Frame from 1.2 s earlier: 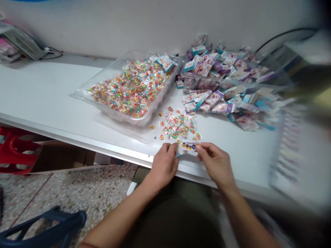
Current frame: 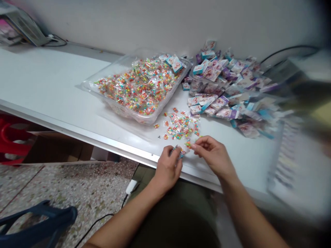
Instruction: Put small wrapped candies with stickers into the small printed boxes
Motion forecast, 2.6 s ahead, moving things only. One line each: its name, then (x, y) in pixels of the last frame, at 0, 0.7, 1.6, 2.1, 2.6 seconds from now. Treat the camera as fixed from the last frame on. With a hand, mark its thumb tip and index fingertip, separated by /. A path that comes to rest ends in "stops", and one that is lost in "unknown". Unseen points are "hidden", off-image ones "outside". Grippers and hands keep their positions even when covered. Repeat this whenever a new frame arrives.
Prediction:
small wrapped candy: (188, 145) (182, 152) hidden hidden hidden
left hand: (179, 159)/(182, 148) (181, 160)/(181, 148) (179, 160)/(177, 151) (176, 158)/(177, 157) (176, 156)/(174, 153)
right hand: (191, 145)/(195, 146) (188, 153)/(185, 152) (184, 153)/(184, 156) (180, 155)/(181, 157) (183, 158)/(181, 154)

